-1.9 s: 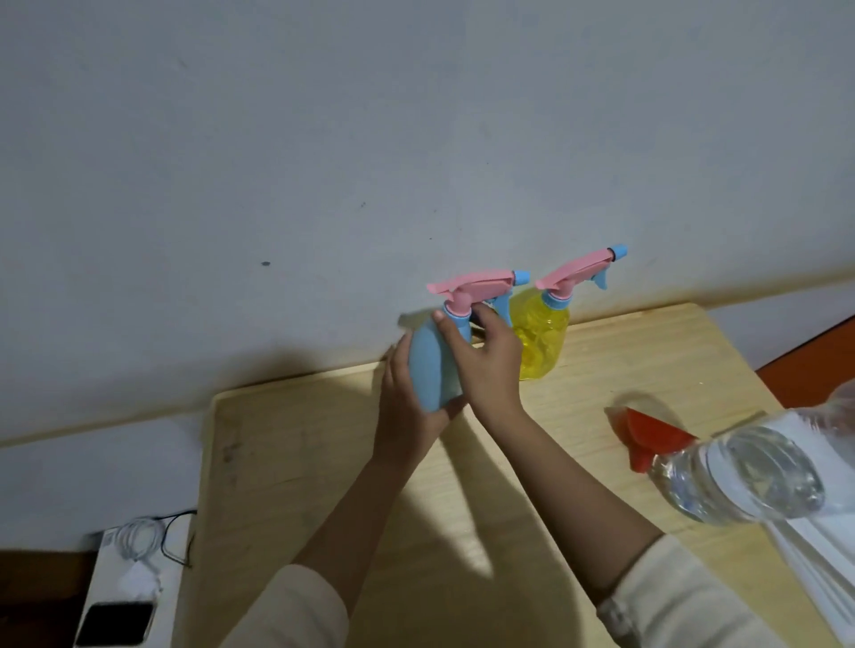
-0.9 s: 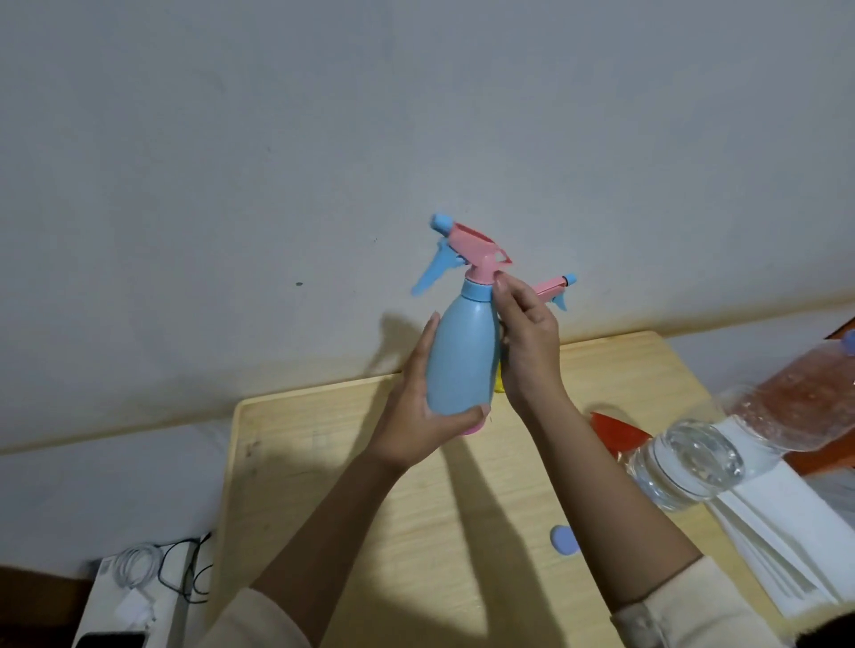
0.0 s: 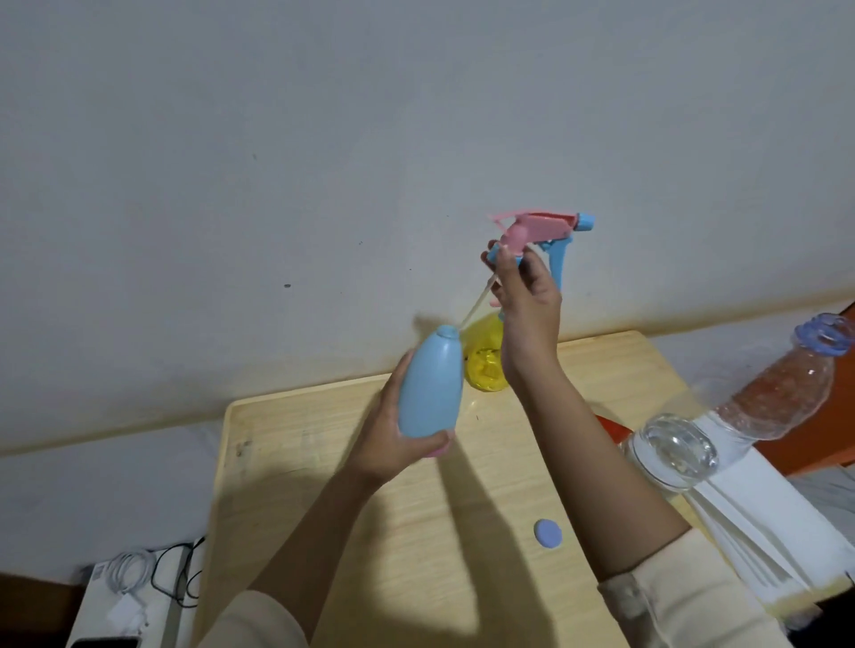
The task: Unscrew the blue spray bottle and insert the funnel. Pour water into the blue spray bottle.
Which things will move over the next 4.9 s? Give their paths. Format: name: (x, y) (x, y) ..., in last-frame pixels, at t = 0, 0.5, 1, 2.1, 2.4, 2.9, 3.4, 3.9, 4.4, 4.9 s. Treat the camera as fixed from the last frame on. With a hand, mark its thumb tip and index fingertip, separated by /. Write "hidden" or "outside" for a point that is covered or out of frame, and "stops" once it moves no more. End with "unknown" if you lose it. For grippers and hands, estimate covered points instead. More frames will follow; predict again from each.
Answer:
blue spray bottle: (432, 385) (408, 405) (414, 426) (424, 444) (424, 443) (425, 443) (426, 448) stops
pink and blue spray nozzle: (534, 230) (510, 366) (472, 433) (468, 441) stops
red funnel: (613, 429) (613, 429) (613, 429) (590, 416) (575, 404) (526, 398) (434, 382) (427, 409) stops
left hand: (454, 436)/(413, 351) (439, 431)/(384, 378) (447, 454)/(383, 404) (454, 471)/(400, 412) (454, 470)/(400, 413) (458, 473)/(405, 420) (457, 473)/(409, 418) (457, 474)/(410, 424) (444, 478)/(397, 446) (744, 442)/(690, 383)
right hand: (505, 245)/(493, 243) (492, 393)/(486, 408) (466, 450)/(476, 454) (567, 397)/(621, 406) (555, 389)/(601, 388) (502, 402)/(549, 374) (425, 416)/(454, 355) (414, 443)/(444, 375) (437, 439)/(471, 371) (693, 499)/(737, 477)

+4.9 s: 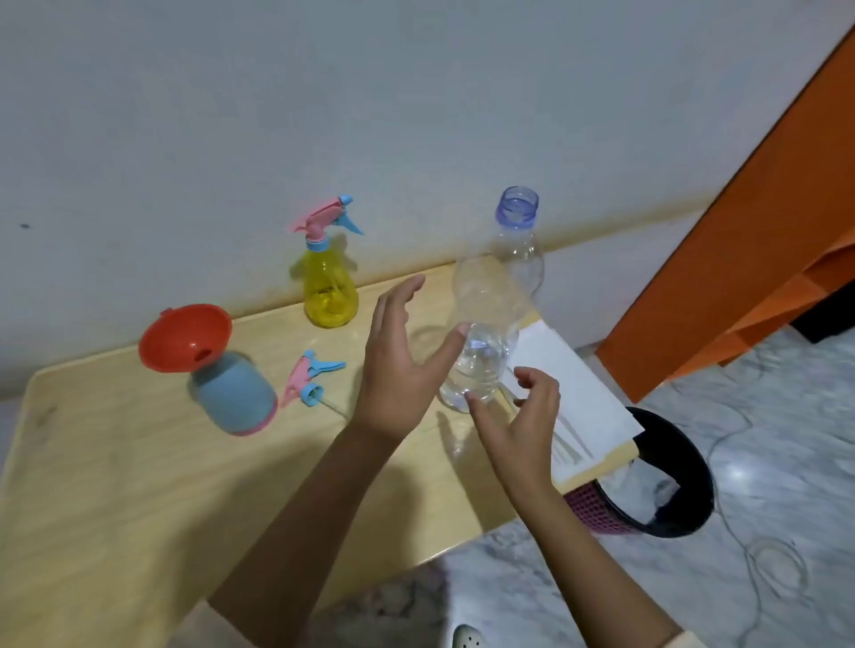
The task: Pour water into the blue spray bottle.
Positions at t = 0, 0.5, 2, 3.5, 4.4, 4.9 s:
clear plastic water bottle: (492, 305) (459, 296) (386, 327) (386, 334) (395, 339) (451, 302)
left hand: (464, 327)/(427, 278) (493, 296)/(419, 228) (284, 330)/(242, 346) (285, 335)/(244, 346) (297, 320)/(244, 325) (458, 263)/(384, 201)
right hand: (468, 395)/(512, 370) (440, 365)/(479, 306) (405, 360)/(377, 291) (405, 367)/(379, 292) (413, 379)/(394, 295) (432, 373)/(460, 285)

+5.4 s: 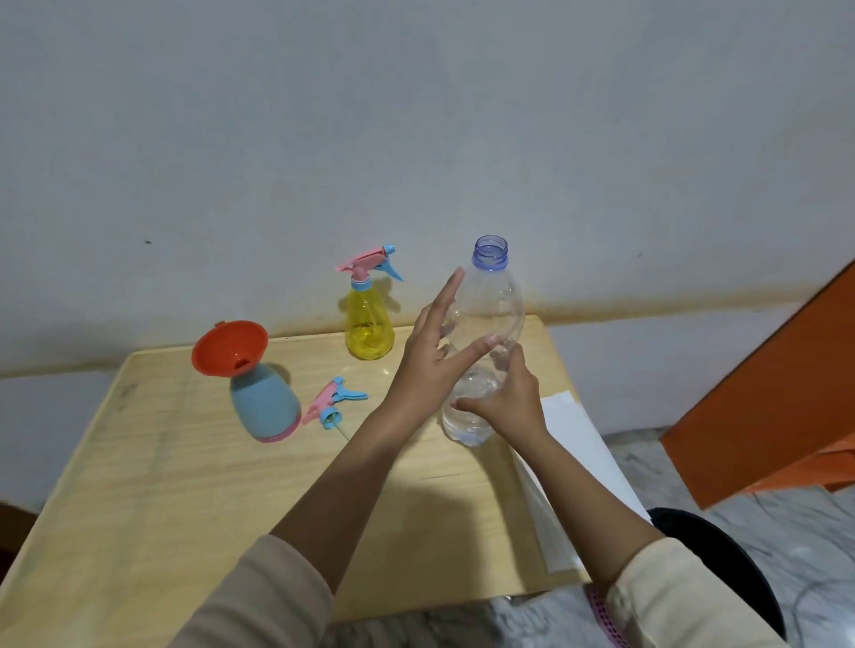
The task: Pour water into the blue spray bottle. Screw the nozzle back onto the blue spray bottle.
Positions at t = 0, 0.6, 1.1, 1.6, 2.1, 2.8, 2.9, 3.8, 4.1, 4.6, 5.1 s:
pink and blue spray nozzle: (326, 399) (326, 399) (326, 399) (326, 399) (326, 399) (326, 399) (326, 399) (320, 353) (258, 250) (233, 297) (263, 338)
red funnel: (230, 349) (230, 349) (230, 349) (230, 349) (227, 324) (402, 397) (405, 393) (434, 467) stops
left hand: (494, 335)/(459, 269) (508, 343)/(472, 274) (416, 397)/(403, 359) (247, 402)/(239, 377) (261, 395)/(254, 363) (249, 393)/(248, 359) (253, 390)/(248, 354) (253, 398)/(252, 366) (263, 399)/(251, 365) (265, 400)/(249, 362) (274, 427)/(259, 371)
right hand: (450, 403)/(492, 343) (458, 405)/(503, 341) (457, 438)/(510, 411) (201, 381)/(270, 325) (193, 342)/(261, 301) (375, 406)/(418, 385) (374, 402)/(427, 375) (307, 367)/(316, 366) (235, 276)/(233, 265) (206, 327)/(219, 312) (245, 363)/(243, 344)

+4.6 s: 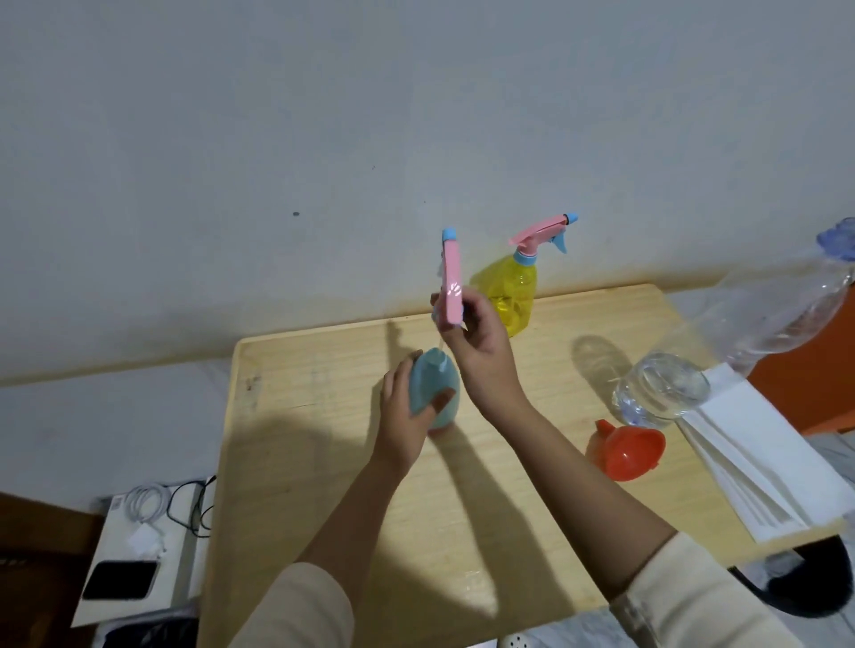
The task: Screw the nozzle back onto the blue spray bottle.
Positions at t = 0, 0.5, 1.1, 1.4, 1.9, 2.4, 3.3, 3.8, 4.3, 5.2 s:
blue spray bottle: (434, 387) (437, 388) (451, 355) (461, 356) (474, 333) (471, 323) (567, 439) (600, 604) outside outside
pink and blue spray nozzle: (452, 281) (454, 323) (487, 257) (487, 251) (507, 231) (526, 223) (593, 311) (622, 451) (514, 525) (429, 593)
left hand: (449, 390)/(422, 350) (460, 419)/(417, 357) (472, 390)/(439, 304) (477, 391)/(450, 306) (494, 373)/(460, 290) (498, 361)/(453, 275) (628, 510)/(523, 403) outside/(552, 576) outside/(406, 636) outside
right hand: (437, 317)/(438, 299) (444, 353)/(436, 332) (471, 290)/(464, 279) (476, 288)/(466, 280) (494, 260)/(476, 265) (490, 251)/(482, 262) (575, 356)/(559, 374) (552, 495)/(580, 437) (490, 565)/(487, 554) (420, 621)/(409, 631)

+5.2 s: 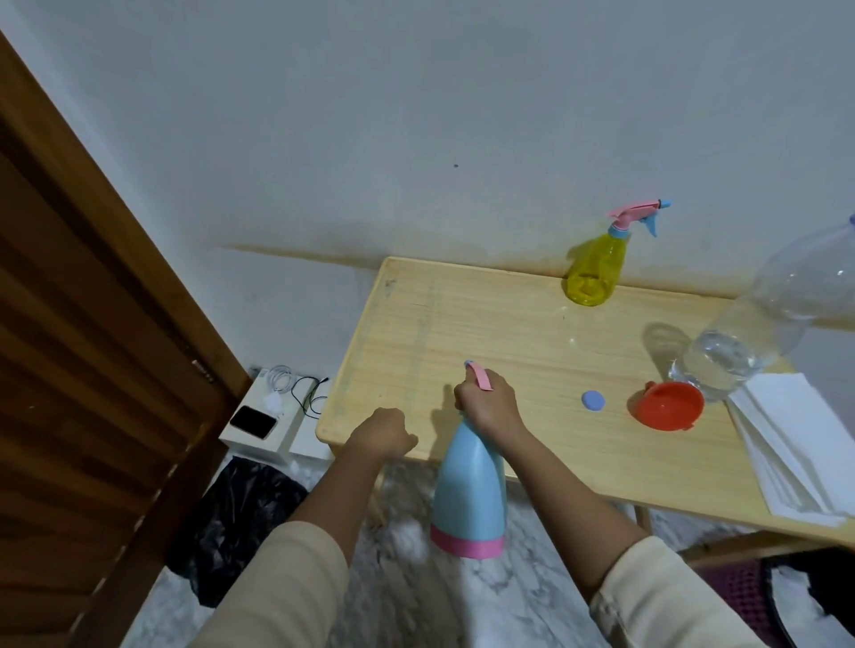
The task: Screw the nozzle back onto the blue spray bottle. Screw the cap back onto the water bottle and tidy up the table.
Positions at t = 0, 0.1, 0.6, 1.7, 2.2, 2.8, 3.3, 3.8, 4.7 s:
blue spray bottle: (470, 490) (467, 486) (453, 490) (522, 265) (517, 259) stops
pink and blue spray nozzle: (478, 375) (472, 373) (463, 376) (553, 208) (538, 208) (529, 211) stops
blue bottle cap: (593, 399) (593, 399) (593, 399) (593, 399) (593, 399) (593, 399) (594, 400) (594, 400) outside
left hand: (412, 437)/(399, 441) (409, 436)/(394, 439) (403, 436)/(387, 438) (541, 276)/(525, 263) (528, 274)/(514, 246) (514, 268)/(507, 239) (514, 256)/(505, 245) (775, 289)/(766, 247) (798, 299)/(790, 255)
right hand: (467, 396)/(460, 393) (460, 394)/(469, 388) (451, 399)/(457, 396) (533, 218)/(552, 201) (523, 215)/(550, 207) (521, 221)/(547, 211) (578, 236)/(594, 224) (591, 389)/(607, 381) outside

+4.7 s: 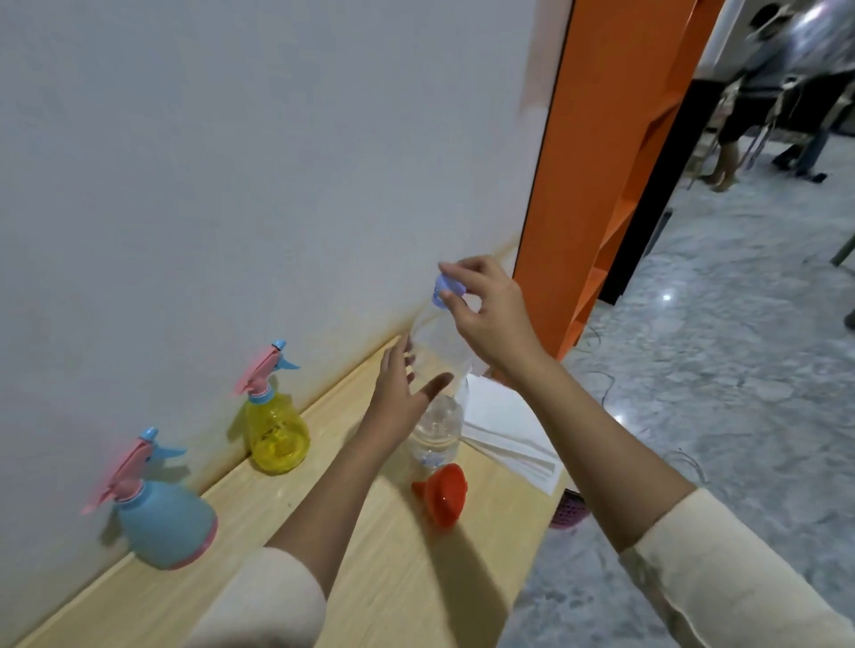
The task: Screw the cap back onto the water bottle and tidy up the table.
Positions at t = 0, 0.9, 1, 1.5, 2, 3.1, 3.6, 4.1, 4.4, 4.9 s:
red funnel: (444, 494) (444, 494) (444, 494) (444, 494) (444, 494) (451, 494) (449, 496) (369, 441) (353, 401) (341, 398)
clear plastic water bottle: (440, 374) (440, 378) (440, 378) (441, 379) (443, 378) (445, 371) (444, 371) (426, 351) (379, 303) (366, 291)
blue bottle cap: (450, 287) (444, 293) (443, 292) (446, 292) (448, 292) (441, 291) (446, 293) (423, 263) (363, 234) (349, 233)
left hand: (450, 373)/(411, 334) (443, 374)/(408, 333) (442, 374)/(408, 334) (443, 374)/(410, 336) (444, 376)/(410, 337) (447, 451)/(432, 492) (449, 474)/(443, 494) (395, 438)/(363, 434) (378, 400)/(337, 395) (358, 404)/(322, 387)
right hand: (444, 287)/(440, 262) (445, 298)/(425, 280) (445, 300)/(425, 282) (439, 292)/(435, 285) (435, 293)/(433, 286) (432, 362)/(454, 313) (434, 360)/(459, 314) (408, 323)/(438, 289) (360, 290)/(380, 256) (352, 289)/(368, 253)

